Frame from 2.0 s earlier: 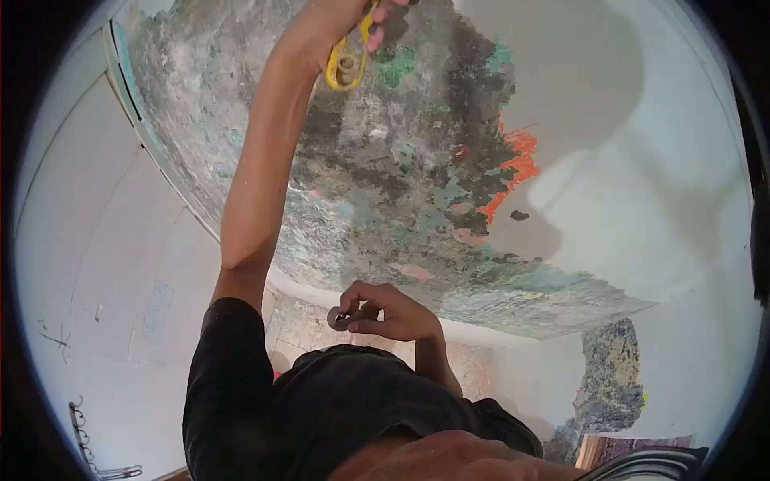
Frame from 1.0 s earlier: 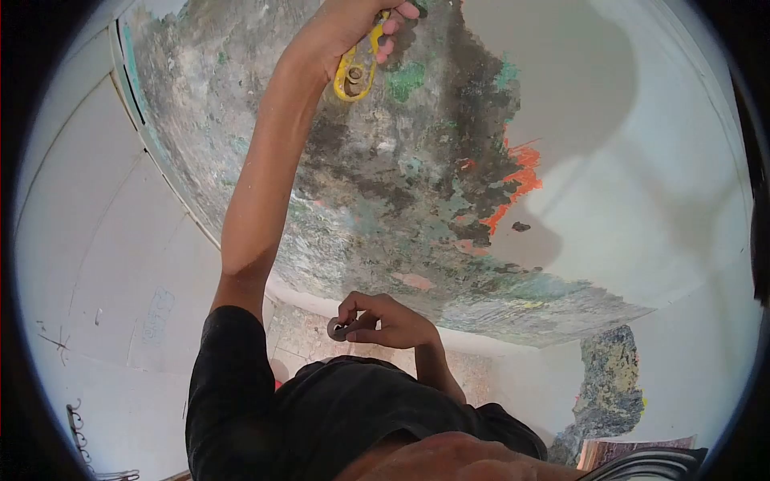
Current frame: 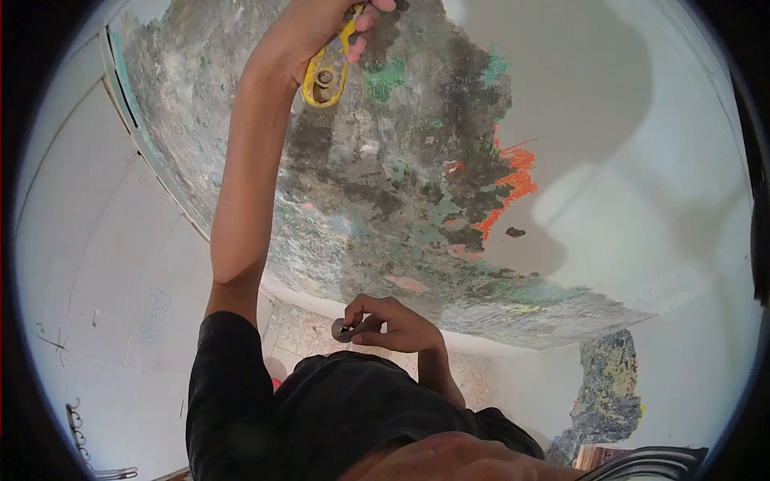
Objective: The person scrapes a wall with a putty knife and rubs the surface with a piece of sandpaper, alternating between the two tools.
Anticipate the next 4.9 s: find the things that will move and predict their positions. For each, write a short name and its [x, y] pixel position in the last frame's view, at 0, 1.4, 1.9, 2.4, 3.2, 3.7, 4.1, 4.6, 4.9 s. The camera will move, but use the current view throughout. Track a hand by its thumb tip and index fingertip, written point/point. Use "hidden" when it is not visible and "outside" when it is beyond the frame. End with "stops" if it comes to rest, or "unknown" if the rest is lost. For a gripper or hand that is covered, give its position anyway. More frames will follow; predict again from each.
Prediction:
yellow-handled putty knife: [339, 44] [325, 36] [306, 48] [341, 41] [366, 29] [367, 36] [368, 45] [357, 52] [356, 47]
folded brown sandpaper: [345, 329] [356, 317] [348, 312] [356, 315] [343, 322] [339, 323] [335, 328] [337, 330] [334, 335]
left hand: outside/[383, 9] outside/[375, 7] outside/[354, 16] outside/[387, 8] outside/[403, 2] outside/[402, 8] outside/[404, 16] [398, 2]/[398, 30] outside/[402, 27]
right hand: [355, 338]/[349, 321] [364, 325]/[359, 308] [357, 321]/[351, 305] [366, 326]/[360, 308] [353, 331]/[346, 313] [348, 329]/[343, 314] [345, 332]/[341, 316] [347, 334]/[343, 318] [345, 341]/[340, 322]

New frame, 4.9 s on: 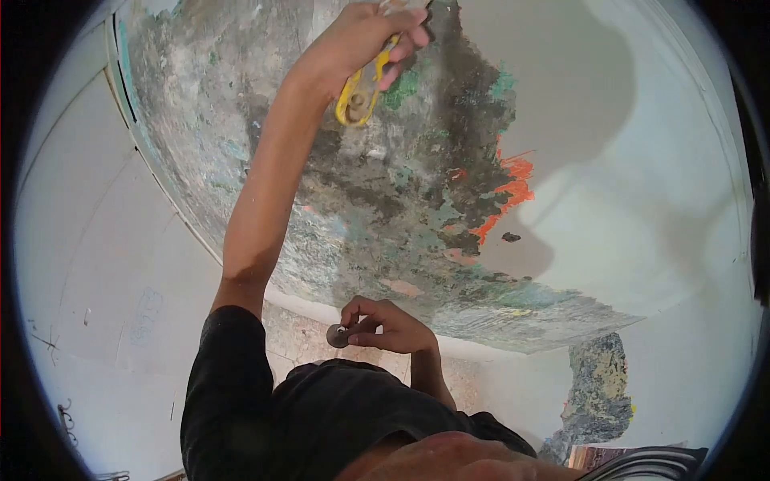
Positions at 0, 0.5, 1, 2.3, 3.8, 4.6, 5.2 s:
yellow-handled putty knife: [380, 57] [374, 59] [388, 63] [433, 62] [397, 229] [531, 131] outside
folded brown sandpaper: [340, 334] [339, 336] [340, 337] [350, 342] hidden hidden [327, 271]
left hand: [435, 14]/[424, 41] [428, 9]/[423, 37] [432, 5]/[432, 34] [457, 6]/[461, 33] [390, 190]/[413, 189] [395, 221]/[408, 253] [320, 209]/[347, 246]
right hand: [351, 340]/[346, 322] [349, 340]/[344, 322] [349, 340]/[345, 323] [362, 344]/[356, 327] [388, 253]/[405, 239] [641, 174]/[606, 160] outside

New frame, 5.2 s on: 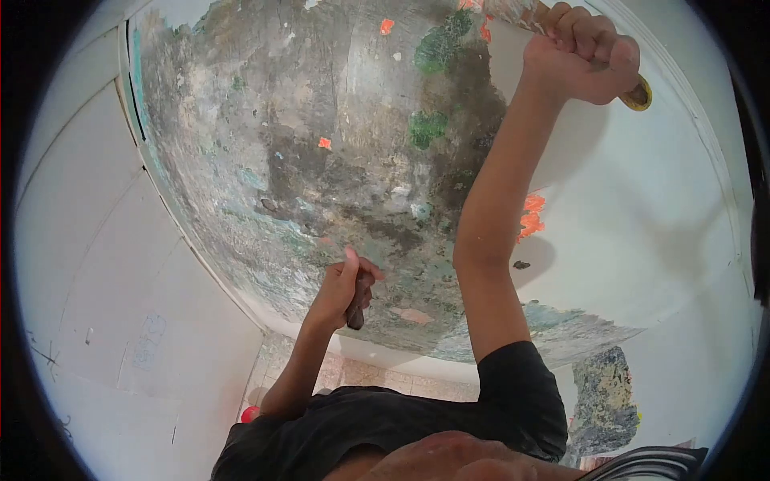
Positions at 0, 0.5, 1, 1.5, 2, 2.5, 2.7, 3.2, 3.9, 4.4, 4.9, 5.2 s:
yellow-handled putty knife: [568, 34] [571, 45] [571, 48] [573, 47] [586, 46] [596, 44] [593, 43] [631, 29] [644, 18] [641, 10] [638, 2] outside
folded brown sandpaper: [357, 303] [367, 310] [381, 308] [365, 310] [364, 312] [367, 312] [362, 316] [359, 314] [367, 313] [359, 308] [353, 310] [349, 309]
left hand: [352, 244]/[376, 279] [365, 259]/[377, 292] [390, 304]/[384, 280] [376, 288]/[367, 293] [370, 294]/[370, 290] [373, 306]/[370, 288] [371, 310]/[368, 294] [368, 305]/[363, 292] [368, 298]/[371, 289] [362, 294]/[366, 289] [354, 297]/[357, 288] [349, 295]/[354, 283]
right hand: [630, 49]/[604, 61] [637, 63]/[610, 71] [634, 67]/[603, 68] [645, 67]/[615, 73] [620, 39]/[596, 47] [634, 38]/[603, 44] [599, 22]/[573, 31] [643, 6]/[613, 14] outside outside outside outside

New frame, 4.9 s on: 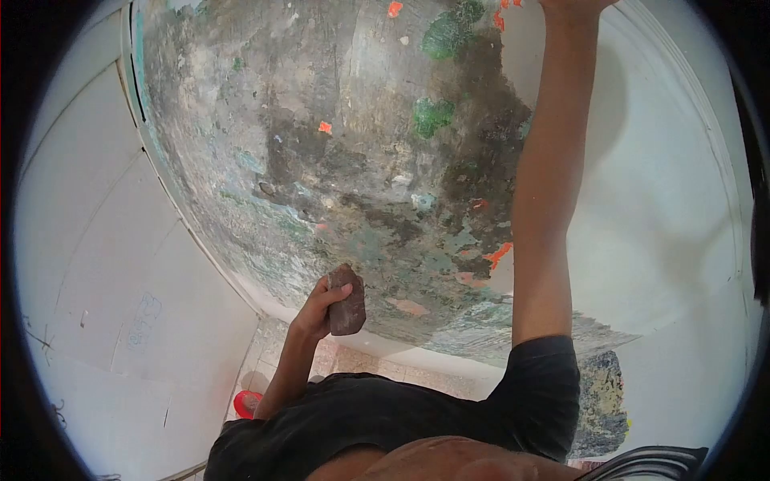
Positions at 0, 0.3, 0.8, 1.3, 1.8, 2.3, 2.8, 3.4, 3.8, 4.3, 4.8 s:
yellow-handled putty knife: [662, 4] hidden [664, 14] [670, 22] [655, 19] [667, 24] [669, 35] [652, 18] [656, 12] [636, 14] [634, 22]
folded brown sandpaper: [346, 301] [343, 300] [344, 300] [348, 299] [346, 301] [349, 302] [351, 301] [347, 302] [342, 302] [339, 303] [329, 302]
left hand: [348, 287]/[352, 278] [343, 285]/[349, 273] [346, 287]/[348, 273] [350, 288]/[354, 274] [349, 287]/[349, 275] [351, 291]/[351, 274] [354, 291]/[353, 277] [351, 291]/[345, 281] [344, 291]/[341, 277] [343, 292]/[340, 279] [330, 290]/[326, 281]

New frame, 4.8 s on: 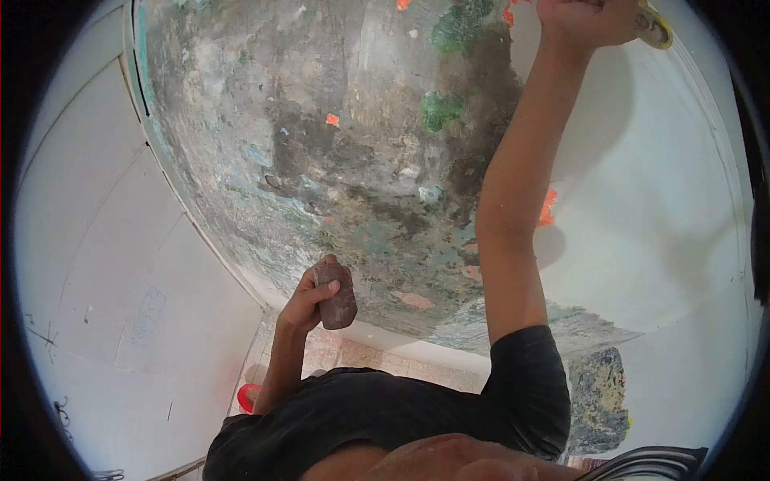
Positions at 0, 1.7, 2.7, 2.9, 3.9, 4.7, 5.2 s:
yellow-handled putty knife: [644, 22] hidden [483, 92] [482, 96] [483, 57] [473, 65] [472, 64]
folded brown sandpaper: [336, 295] hidden [334, 292] [333, 291] [323, 292] [320, 302] [320, 316]

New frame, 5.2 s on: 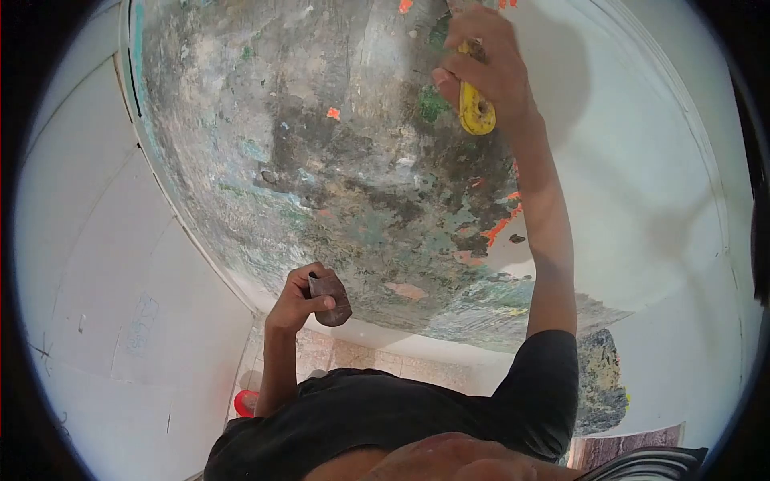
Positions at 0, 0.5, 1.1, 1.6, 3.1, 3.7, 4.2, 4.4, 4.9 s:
yellow-handled putty knife: [470, 60] [466, 73] [476, 62] [495, 53] [502, 51] [504, 49] [493, 48] [493, 43] [485, 44]
folded brown sandpaper: [330, 298] [356, 312] [353, 312] [351, 308] [371, 296] [375, 300] [372, 296] [371, 286] [367, 283]
left hand: [336, 303]/[322, 292] [371, 315]/[368, 304] [367, 315]/[359, 306] [367, 313]/[356, 303] [380, 289]/[378, 284] [385, 292]/[383, 287] [379, 286]/[374, 281] [377, 274]/[376, 269] [368, 263]/[374, 262]
right hand: [435, 67]/[449, 62] [451, 115]/[445, 72] [460, 92]/[474, 44] [497, 80]/[501, 36] [498, 47]/[506, 27] [500, 41]/[511, 22] [492, 50]/[503, 29] [489, 42]/[497, 22] [483, 44]/[495, 23]

